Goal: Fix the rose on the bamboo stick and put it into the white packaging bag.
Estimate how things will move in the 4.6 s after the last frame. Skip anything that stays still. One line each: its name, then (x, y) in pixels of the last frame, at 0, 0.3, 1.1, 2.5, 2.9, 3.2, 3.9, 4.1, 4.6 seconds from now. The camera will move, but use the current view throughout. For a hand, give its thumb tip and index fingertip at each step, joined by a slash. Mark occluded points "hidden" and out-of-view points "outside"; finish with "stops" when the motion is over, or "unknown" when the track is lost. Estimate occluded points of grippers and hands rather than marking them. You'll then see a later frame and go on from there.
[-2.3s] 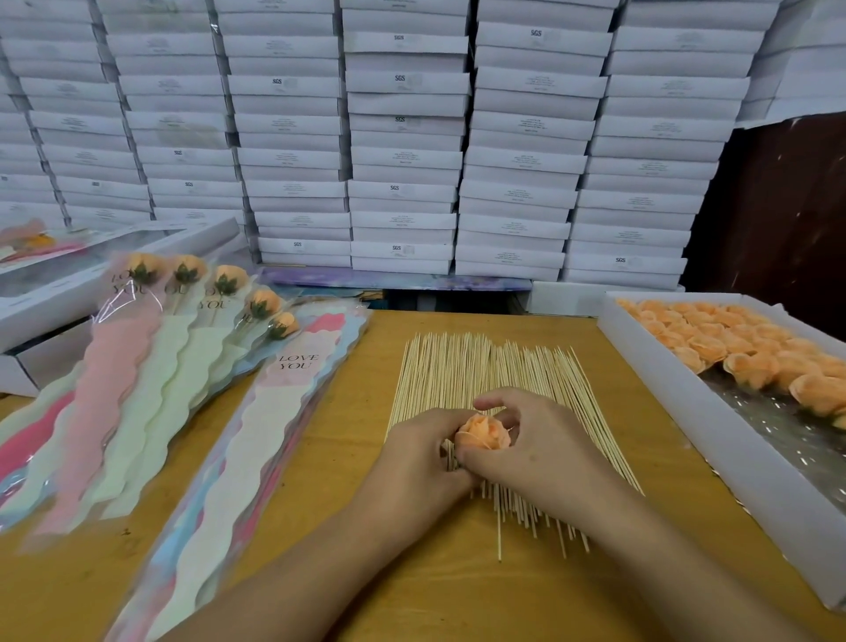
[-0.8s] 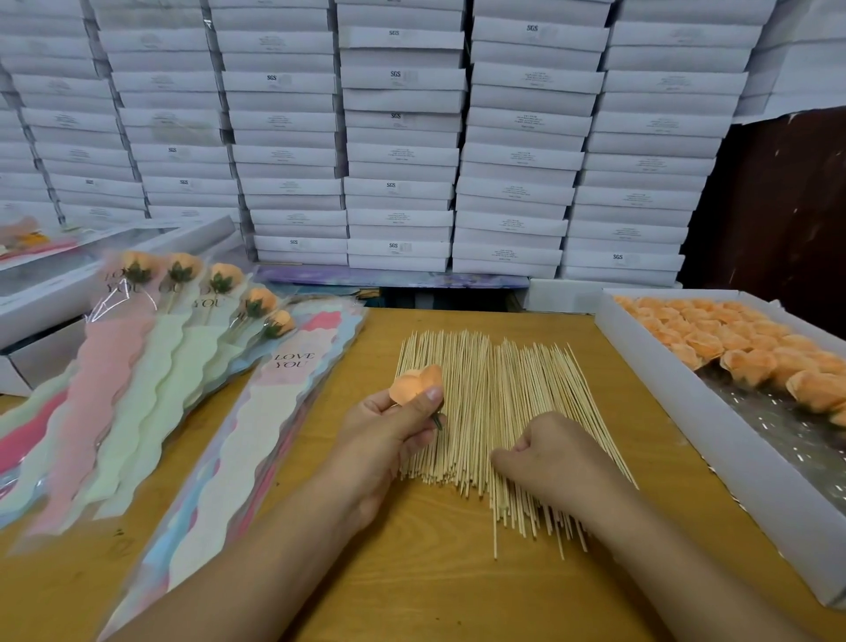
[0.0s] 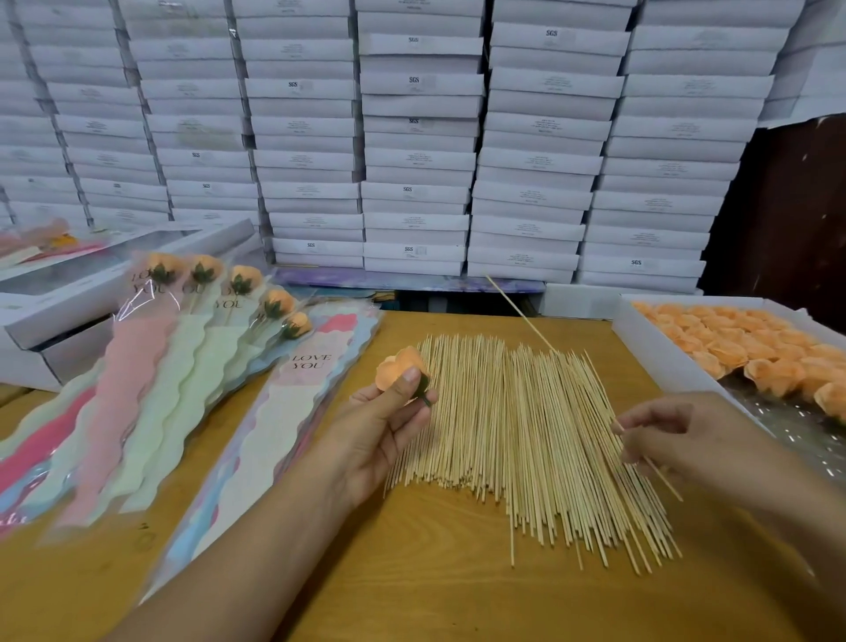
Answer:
orange rose head: (403, 372) (377, 360) (358, 359) (358, 361) (359, 362) (356, 362) (360, 363) (362, 363) (391, 366)
thin bamboo stick: (584, 388) (553, 417) (546, 420) (537, 425) (537, 424) (535, 423) (536, 421) (536, 420) (524, 510)
left hand: (418, 378)/(429, 377) (391, 358)/(402, 361) (371, 350)/(388, 356) (373, 354)/(387, 356) (375, 356)/(386, 356) (372, 355)/(383, 355) (373, 356)/(389, 357) (375, 356)/(391, 360) (402, 361)/(424, 374)
right hand: (620, 436)/(608, 436) (633, 459)/(624, 453) (631, 458)/(616, 457) (596, 453)/(606, 461) (600, 449)/(606, 486) (589, 447)/(600, 454) (605, 437)/(609, 475) (604, 440)/(610, 480) (550, 555)/(532, 547)

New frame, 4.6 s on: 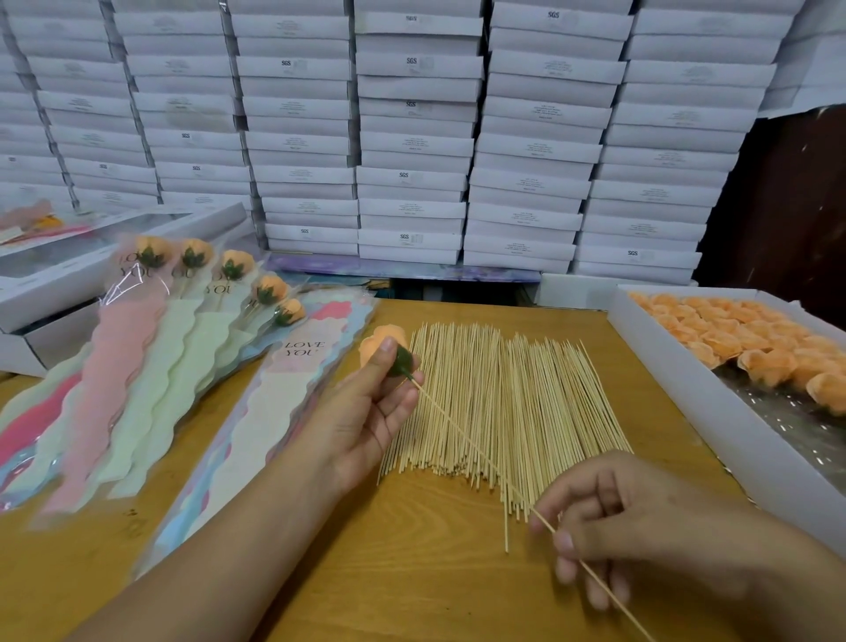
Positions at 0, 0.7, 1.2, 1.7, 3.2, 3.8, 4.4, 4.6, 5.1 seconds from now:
orange rose head: (386, 352) (481, 252) (522, 238) (515, 243) (528, 231) (528, 227) (565, 233) (564, 241) (564, 245)
thin bamboo stick: (520, 496) (555, 435) (575, 434) (572, 434) (578, 429) (579, 427) (587, 430) (586, 433) (594, 431)
white wavy LOVE YOU packaging bag: (256, 433) (256, 433) (256, 433) (263, 441) (313, 473) (333, 459) (527, 578) (530, 580) (554, 611)
left hand: (397, 347)/(420, 361) (398, 369)/(401, 371) (299, 392)/(280, 409) (295, 396)/(299, 392) (343, 397)/(313, 388) (359, 367)/(362, 358) (514, 451)/(518, 445) (506, 445)/(512, 432) (525, 512)/(534, 485)
right hand: (545, 541)/(527, 533) (580, 514)/(539, 475) (578, 481)/(551, 453) (575, 478)/(548, 453) (581, 469)/(553, 445) (581, 468)/(552, 442) (580, 444)/(556, 427) (581, 444)/(558, 427) (591, 437)/(566, 418)

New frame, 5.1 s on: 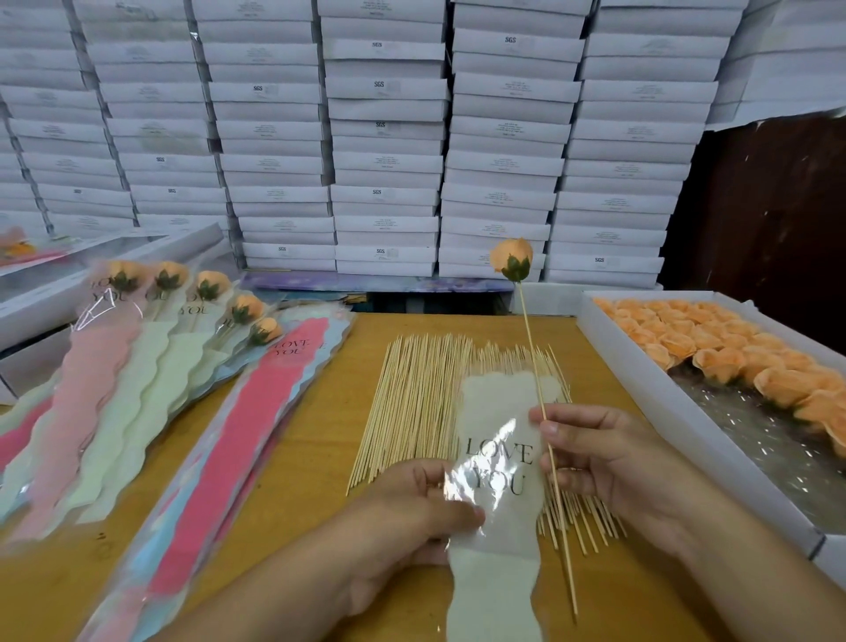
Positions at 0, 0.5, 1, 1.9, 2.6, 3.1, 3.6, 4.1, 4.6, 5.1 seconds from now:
orange rose head: (512, 259) (454, 257) (492, 247) (530, 143) (508, 158) (514, 152) (486, 175) (484, 189) (496, 172) (505, 154)
thin bamboo stick: (546, 433) (523, 442) (537, 437) (537, 319) (510, 331) (507, 327) (480, 347) (480, 356) (490, 342) (498, 330)
white wavy LOVE YOU packaging bag: (493, 602) (490, 618) (474, 620) (454, 631) (447, 631) (454, 631) stops
left hand: (485, 514)/(495, 488) (470, 408)/(470, 396) (468, 428)/(478, 426) (497, 480)/(478, 439) (486, 467)/(467, 434) (483, 458)/(480, 441) (474, 440)/(470, 425) (483, 451)/(474, 421) (488, 458)/(481, 425) (493, 469)/(482, 426)
right hand: (541, 439)/(522, 422) (524, 472)/(500, 452) (530, 448)/(510, 430) (528, 322)/(519, 311) (501, 321)/(495, 311) (496, 324)/(492, 314) (471, 344)/(467, 335) (468, 351)/(465, 342) (481, 338)/(475, 328) (489, 323)/(483, 314)

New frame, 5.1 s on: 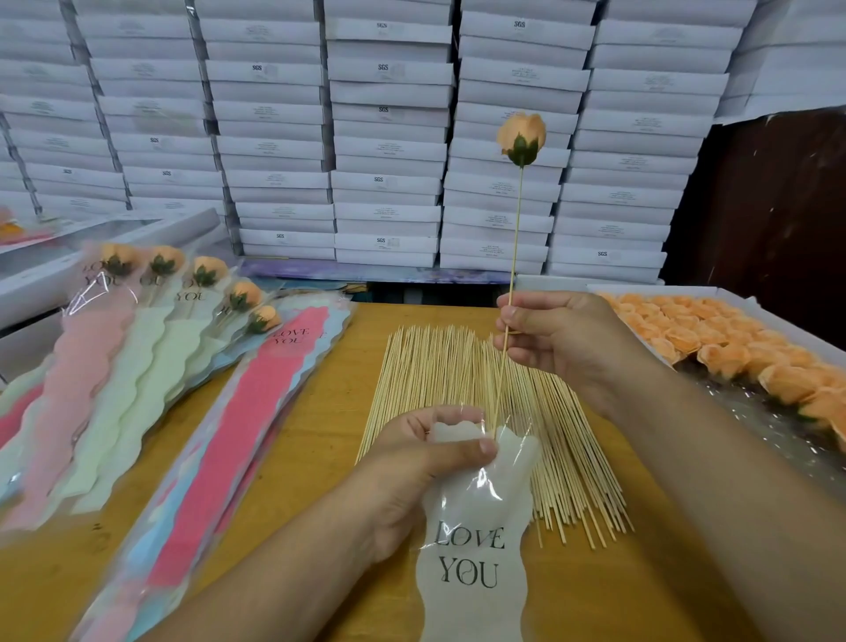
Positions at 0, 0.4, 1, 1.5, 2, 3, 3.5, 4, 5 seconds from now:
orange rose head: (521, 139) (520, 142) (547, 94) (543, 92) (552, 77) (491, 158) (482, 178) (485, 176) (483, 230)
thin bamboo stick: (508, 322) (507, 323) (527, 290) (524, 288) (539, 278) (487, 339) (476, 358) (485, 363) (489, 433)
white wavy LOVE YOU packaging bag: (471, 627) (469, 628) (468, 630) (469, 627) (470, 626) (489, 623) (484, 623) (480, 628) (473, 630)
left hand: (503, 462)/(492, 419) (500, 460)/(492, 421) (503, 464)/(492, 428) (505, 469)/(490, 425) (494, 463)/(484, 426) (474, 428)/(466, 410) (483, 435)/(463, 406) (493, 451)/(481, 415) (502, 461)/(482, 420)
right hand: (499, 314)/(492, 305) (496, 316)/(492, 308) (518, 285)/(514, 278) (514, 276)/(511, 268) (529, 270)/(526, 262) (476, 334)/(473, 326) (465, 350)/(463, 343) (476, 305)/(471, 307) (479, 321)/(473, 325)

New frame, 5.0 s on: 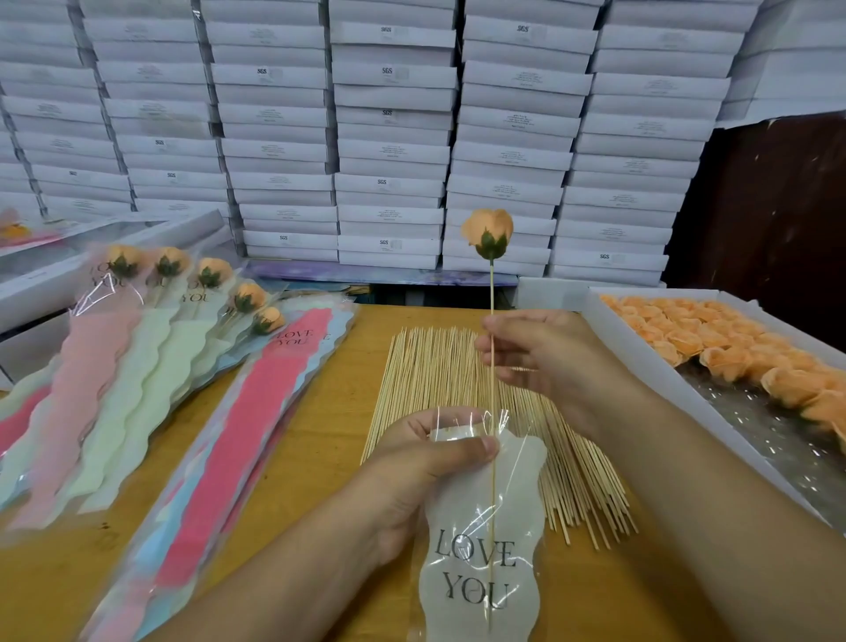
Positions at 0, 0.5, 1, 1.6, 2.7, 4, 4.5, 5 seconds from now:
orange rose head: (488, 233) (493, 253) (472, 283) (465, 322) (480, 354) (459, 407) (461, 449) (459, 459)
thin bamboo stick: (493, 434) (489, 459) (486, 484) (478, 518) (483, 551) (449, 584) (453, 607) (453, 612)
white wavy LOVE YOU packaging bag: (478, 629) (473, 626) (475, 624) (470, 620) (467, 623) (456, 616) stops
left hand: (507, 461)/(487, 421) (508, 462)/(491, 422) (502, 444)/(487, 409) (485, 431)/(476, 403) (495, 448)/(486, 420) (465, 410)/(458, 399) (474, 421)/(452, 391) (468, 416)/(461, 394)
right hand: (483, 323)/(477, 327) (486, 333)/(477, 338) (471, 338)/(464, 354) (460, 368)/(454, 384) (485, 329)/(473, 318) (475, 338)/(459, 397) (475, 336)/(436, 351) (470, 336)/(437, 358)

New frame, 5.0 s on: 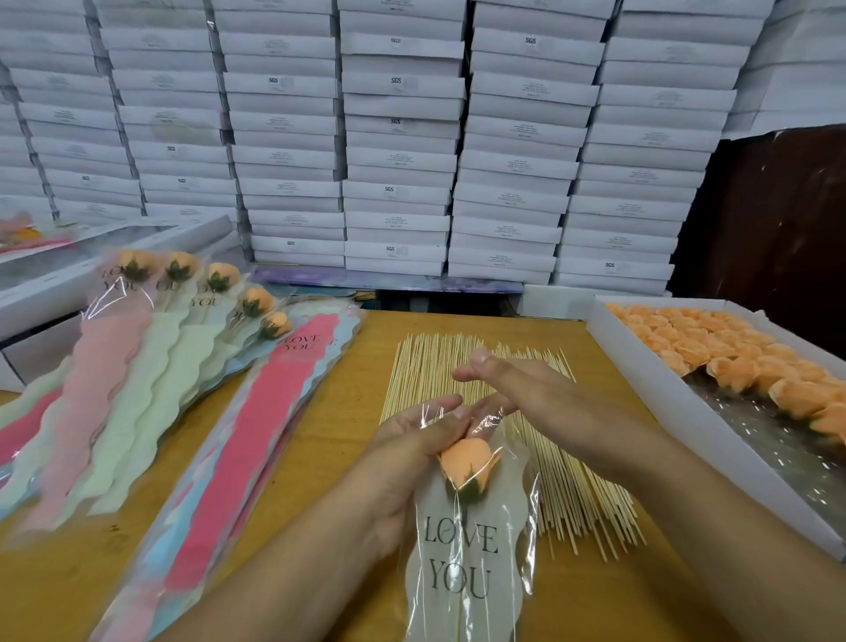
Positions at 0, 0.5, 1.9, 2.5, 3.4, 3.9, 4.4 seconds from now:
orange rose head: (468, 467) (463, 485) (505, 386) (480, 348) (230, 197) (194, 240) (166, 272)
thin bamboo stick: (461, 622) (460, 630) (511, 557) (496, 512) (212, 340) (165, 369) (126, 392)
white wavy LOVE YOU packaging bag: (463, 627) (454, 629) (506, 563) (493, 519) (210, 347) (163, 374) (125, 396)
left hand: (476, 424)/(469, 402) (462, 415)/(459, 395) (531, 527)/(523, 500) (506, 520)/(516, 509) (225, 352)/(230, 348) unknown
right hand: (481, 345)/(446, 366) (485, 356)/(472, 370) (493, 430)/(492, 438) (482, 465)/(476, 457) (532, 409)/(506, 422) (528, 415)/(505, 422) (525, 420)/(501, 423)

